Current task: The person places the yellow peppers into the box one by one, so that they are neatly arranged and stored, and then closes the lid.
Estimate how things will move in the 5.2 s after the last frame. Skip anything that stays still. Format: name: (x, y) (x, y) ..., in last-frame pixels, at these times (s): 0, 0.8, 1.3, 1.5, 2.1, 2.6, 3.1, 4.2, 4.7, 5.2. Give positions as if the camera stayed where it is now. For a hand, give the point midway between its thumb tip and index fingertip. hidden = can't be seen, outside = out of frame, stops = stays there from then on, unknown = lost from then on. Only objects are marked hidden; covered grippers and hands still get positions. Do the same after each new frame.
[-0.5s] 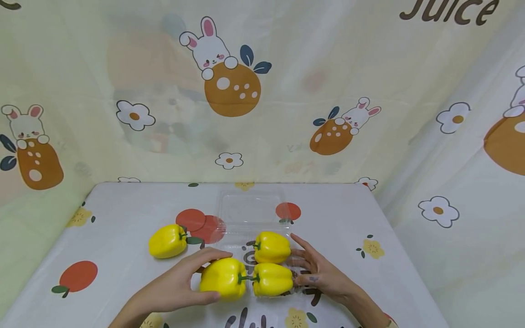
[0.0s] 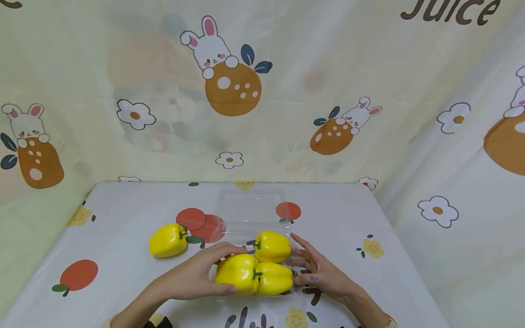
left hand: (253, 266) (253, 267) (251, 266) (250, 266) (250, 269) (251, 272) (251, 272) (214, 228) (193, 223) (188, 229)

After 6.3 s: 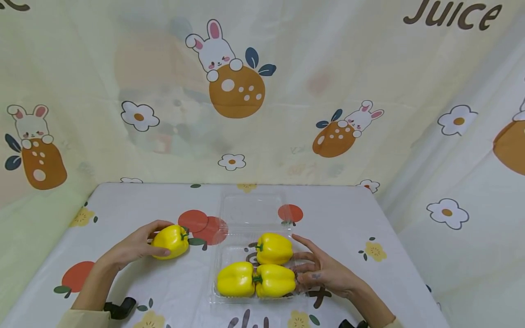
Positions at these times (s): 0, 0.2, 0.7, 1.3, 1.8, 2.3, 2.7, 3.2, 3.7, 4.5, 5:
yellow bell pepper: (171, 242) (171, 242) (171, 243) (173, 241) (181, 238) (191, 237) (203, 242) (213, 244) (219, 244) (227, 243) (234, 243)
left hand: (185, 237) (186, 237) (186, 236) (188, 234) (197, 231) (207, 230) (218, 235) (230, 236) (234, 236) (243, 236) (250, 238)

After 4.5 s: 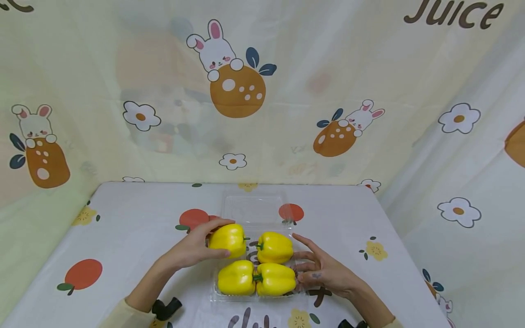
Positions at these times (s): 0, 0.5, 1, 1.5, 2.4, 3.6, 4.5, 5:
yellow bell pepper: (227, 241) (234, 242) (235, 246) stops
left hand: (244, 235) (251, 237) stops

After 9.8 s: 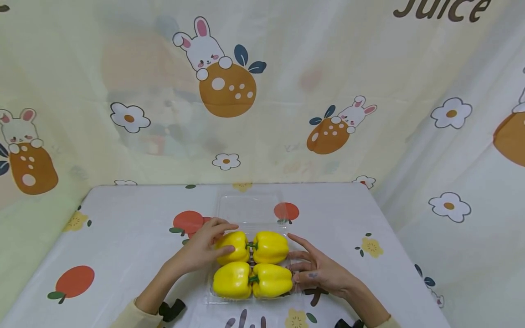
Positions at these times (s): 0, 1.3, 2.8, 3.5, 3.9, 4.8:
clear plastic clamshell box: (251, 242) (251, 242) (251, 240) (251, 236) (251, 238) (252, 258)
left hand: (247, 235) (222, 205) (223, 202) (221, 200) (218, 205) (213, 234)

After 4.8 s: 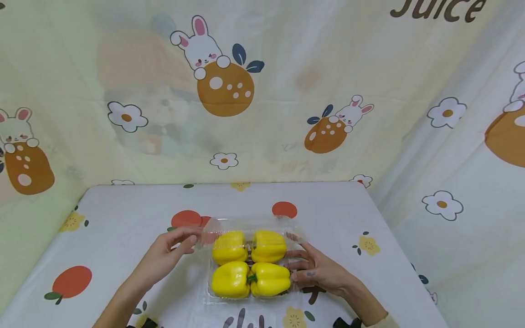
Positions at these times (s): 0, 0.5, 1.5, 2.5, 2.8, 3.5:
left hand: (212, 233) (215, 255) (215, 283) (212, 301) (214, 297) (213, 297)
right hand: (296, 250) (298, 251) (304, 281) (306, 294) stops

